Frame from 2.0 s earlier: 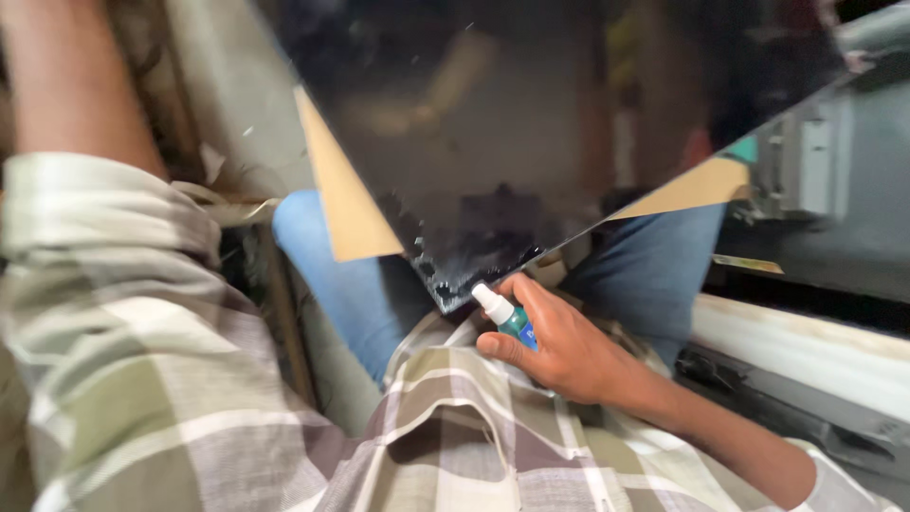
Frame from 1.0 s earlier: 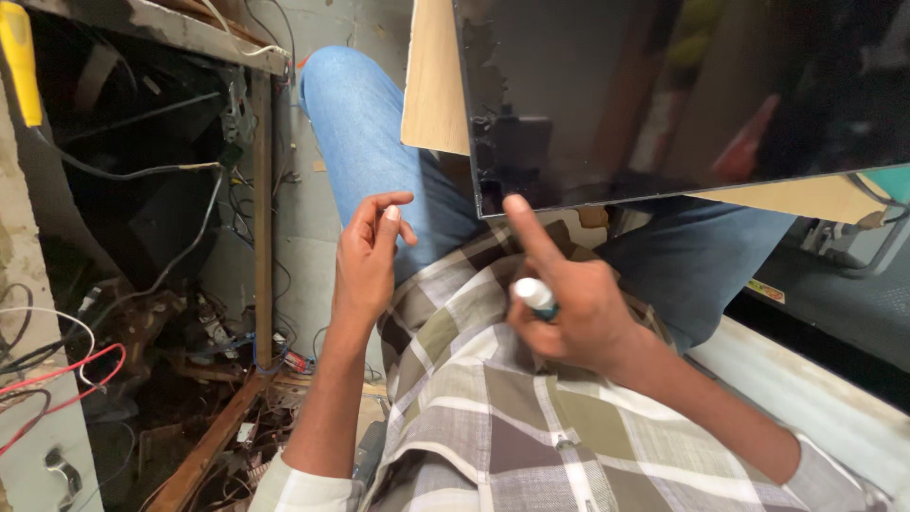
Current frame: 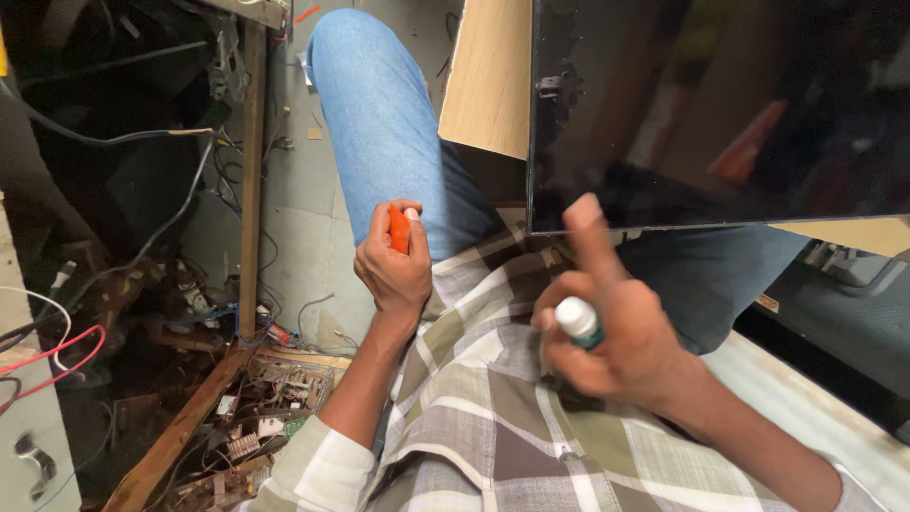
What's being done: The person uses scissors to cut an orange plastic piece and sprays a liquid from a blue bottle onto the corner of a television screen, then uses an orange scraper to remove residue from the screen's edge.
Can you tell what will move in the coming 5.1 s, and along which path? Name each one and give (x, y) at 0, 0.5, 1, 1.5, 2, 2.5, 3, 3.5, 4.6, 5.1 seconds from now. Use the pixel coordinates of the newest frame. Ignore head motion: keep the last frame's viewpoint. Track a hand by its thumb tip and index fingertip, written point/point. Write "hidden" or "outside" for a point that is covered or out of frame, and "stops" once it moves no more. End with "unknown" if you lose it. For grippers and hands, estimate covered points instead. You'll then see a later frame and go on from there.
small blue spray bottle with white nozzle: (582, 326) (532, 317) (559, 314) (460, 244) (447, 217) (446, 215) (447, 214) (455, 259) outside outside
orange plastic scraper: (400, 229) (403, 232) (424, 247) (448, 266) (438, 244) (437, 242) (438, 242) (444, 286) (368, 285) (392, 227)
left hand: (412, 210)/(414, 209) (414, 211)/(417, 211) (476, 271)/(470, 258) (496, 249)/(466, 208) (476, 228)/(449, 191) (474, 226)/(447, 189) (474, 224)/(445, 188) (495, 267)/(467, 216) (391, 286)/(389, 302) (375, 184)/(418, 189)
right hand: (554, 320)/(584, 195) (519, 325)/(544, 182) (523, 315)/(597, 180) (580, 237)/(708, 61) (544, 196)/(641, 27) (539, 167)/outside (502, 184)/(607, 12) (489, 375)/(518, 230) outside outside

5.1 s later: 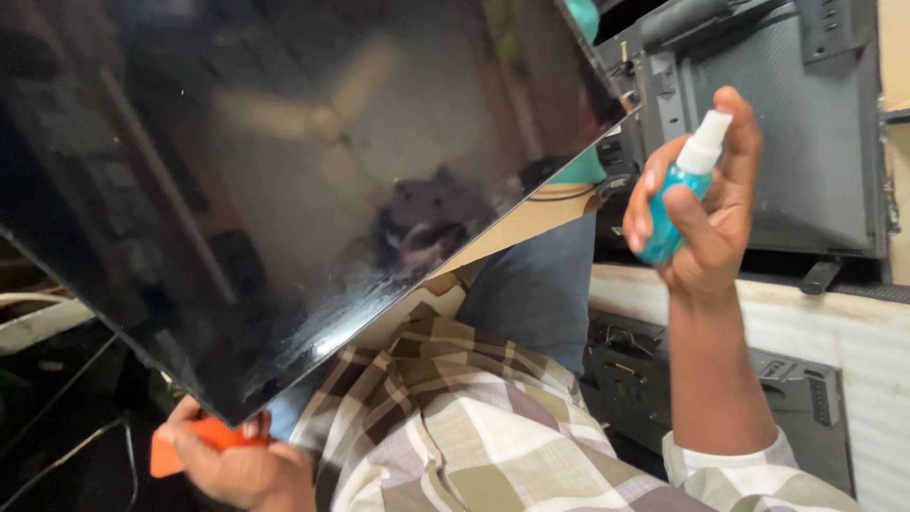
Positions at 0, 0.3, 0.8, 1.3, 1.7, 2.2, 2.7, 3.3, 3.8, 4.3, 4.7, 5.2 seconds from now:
small blue spray bottle with white nozzle: (680, 193) (711, 170) (676, 149) (677, 144) (685, 144) (687, 142) (686, 160) (696, 177) (705, 163) (703, 158) (686, 178) (676, 189)
orange plastic scraper: (199, 442) (192, 400) hidden hidden hidden hidden hidden hidden hidden hidden hidden hidden
left hand: (163, 426)/(215, 396) (222, 363)/(219, 354) (248, 343)/(252, 334) (259, 331)/(259, 332) (260, 330)/(263, 337) (261, 329)/(267, 331) (263, 328)/(258, 330) (284, 349)/(277, 342) (293, 350)/(281, 342) (295, 350)/(283, 344) (287, 345)/(277, 338) (289, 344)/(279, 336)
right hand: (678, 190)/(730, 109) (669, 156)/(768, 123) (646, 134)/(692, 102) (645, 135)/(688, 99) (653, 139)/(700, 99) (657, 147)/(697, 103) (661, 166)/(693, 117) (671, 184)/(701, 133) (684, 184)/(707, 126) (683, 181)/(701, 117) (660, 193)/(680, 134) (655, 195)/(674, 144)

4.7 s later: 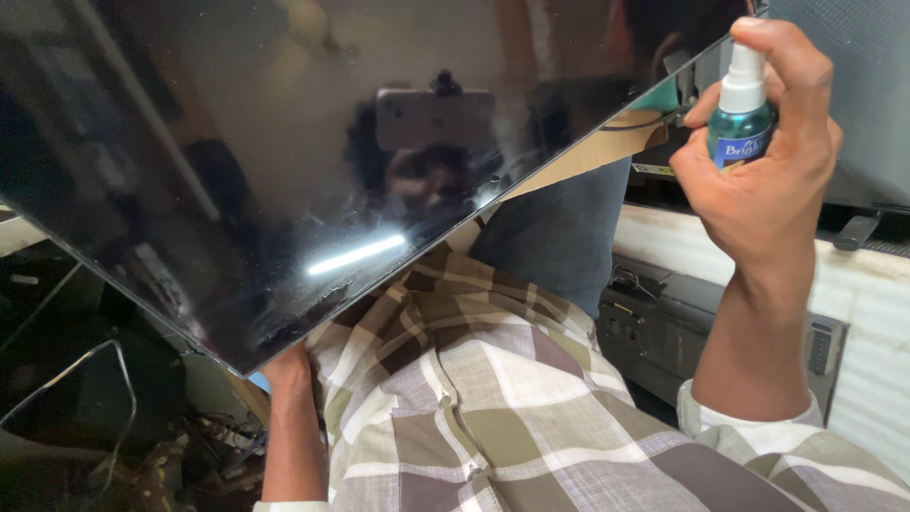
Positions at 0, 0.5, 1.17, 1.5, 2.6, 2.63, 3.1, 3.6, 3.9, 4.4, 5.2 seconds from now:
small blue spray bottle with white nozzle: (741, 117) (727, 130) (725, 125) (728, 158) (686, 126) (686, 126) (687, 124) (678, 126) (681, 128) (667, 142) (643, 158)
left hand: (285, 301)/(274, 293) (288, 299)/(277, 292) (293, 296)/(282, 289) (291, 294)/(287, 289) (279, 287)/(272, 284) (278, 287)/(270, 284) (283, 285)/(264, 285) (280, 280)/(268, 281) (277, 278)/(258, 281) (268, 270)/(265, 290) (267, 271)/(269, 291)
right hand: (704, 136)/(743, 59) (698, 138)/(734, 72) (697, 140)/(736, 72) (721, 120)/(820, 109) (649, 105)/(703, 75) (649, 104)/(700, 76) (650, 110)/(700, 71) (639, 112)/(690, 71) (642, 115)/(685, 71) (622, 123)/(663, 86) (596, 144)/(633, 104)

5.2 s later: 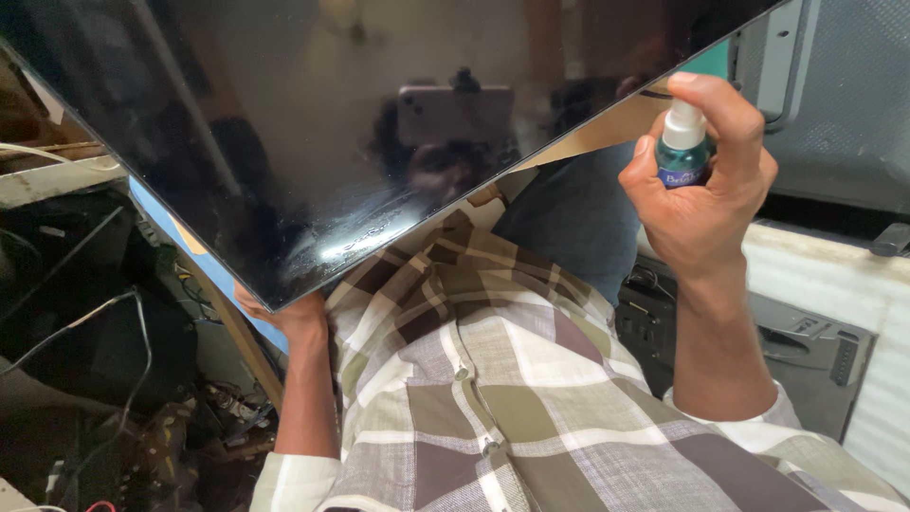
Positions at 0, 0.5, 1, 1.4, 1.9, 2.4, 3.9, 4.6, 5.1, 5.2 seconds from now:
small blue spray bottle with white nozzle: (682, 149) (665, 159) (652, 165) (637, 173) (622, 182) (617, 181) (601, 169) (587, 180) (578, 192) (578, 191)
left hand: (281, 245)/(281, 266) (279, 239)/(281, 260) (283, 235)/(274, 242) (284, 233)/(271, 235) (288, 227)/(266, 224) (286, 226)/(267, 222) (285, 220)/(281, 244) stops
right hand: (633, 134)/(680, 91) (620, 143)/(663, 102) (608, 149)/(644, 111) (595, 155)/(626, 116) (580, 167)/(604, 128) (576, 165)/(608, 126) (574, 146)/(614, 124) (556, 159)/(584, 132) (544, 171)/(564, 141) (544, 172)/(567, 142)

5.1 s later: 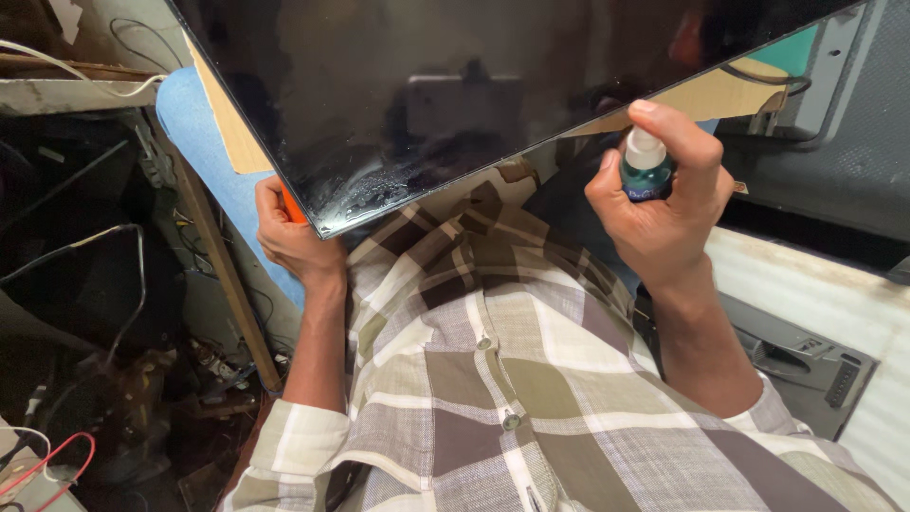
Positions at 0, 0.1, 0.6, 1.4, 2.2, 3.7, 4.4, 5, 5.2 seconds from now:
small blue spray bottle with white nozzle: (646, 168) (646, 167) (630, 172) (603, 194) (583, 204) (502, 237) (492, 241) (465, 259) (454, 264)
left hand: (317, 170)/(303, 191) (317, 169)/(303, 192) (315, 169)/(302, 188) (296, 176)/(300, 193) (298, 183)/(301, 190) stops
right hand: (607, 147)/(647, 110) (606, 147)/(649, 112) (594, 155)/(629, 116) (566, 177)/(591, 140) (544, 189)/(565, 147) (471, 218)/(470, 193) (462, 224)/(453, 204) (435, 239)/(429, 217) (428, 240)/(414, 225)

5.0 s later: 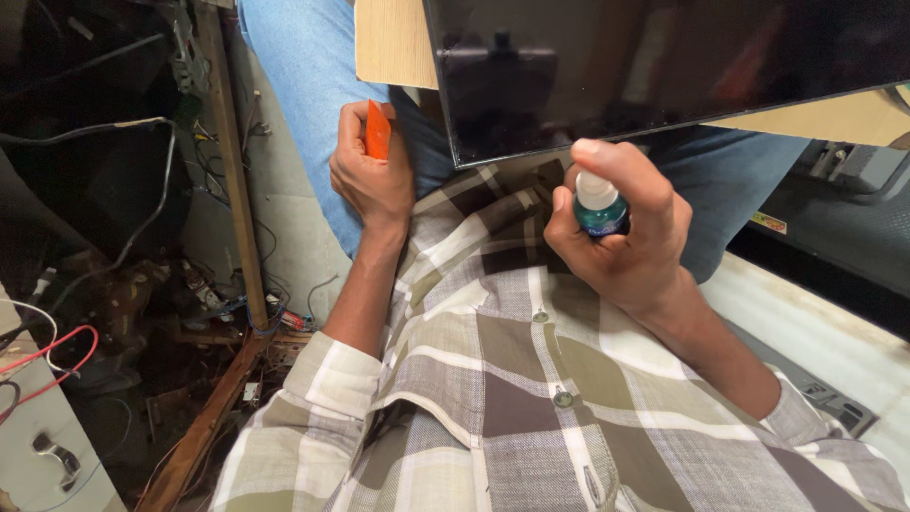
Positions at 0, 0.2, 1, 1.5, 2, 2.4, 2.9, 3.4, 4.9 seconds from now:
small blue spray bottle with white nozzle: (600, 208) (590, 209) (557, 210) (541, 211) (543, 210) (539, 211) (603, 209) (607, 206) outside
left hand: (386, 113)/(385, 118) (389, 112)/(387, 116) (387, 113)/(384, 116) (387, 111)/(383, 114) (385, 110)/(383, 115) (386, 109)/(385, 115) (387, 111)/(384, 115) (388, 109)/(384, 116) (415, 136)/(392, 123)
right hand: (557, 186)/(591, 149) (552, 184)/(576, 153) (519, 192)/(538, 153) (507, 192)/(526, 157) (508, 188)/(528, 152) (506, 190)/(524, 158) (564, 186)/(597, 157) (567, 181)/(608, 148) outside

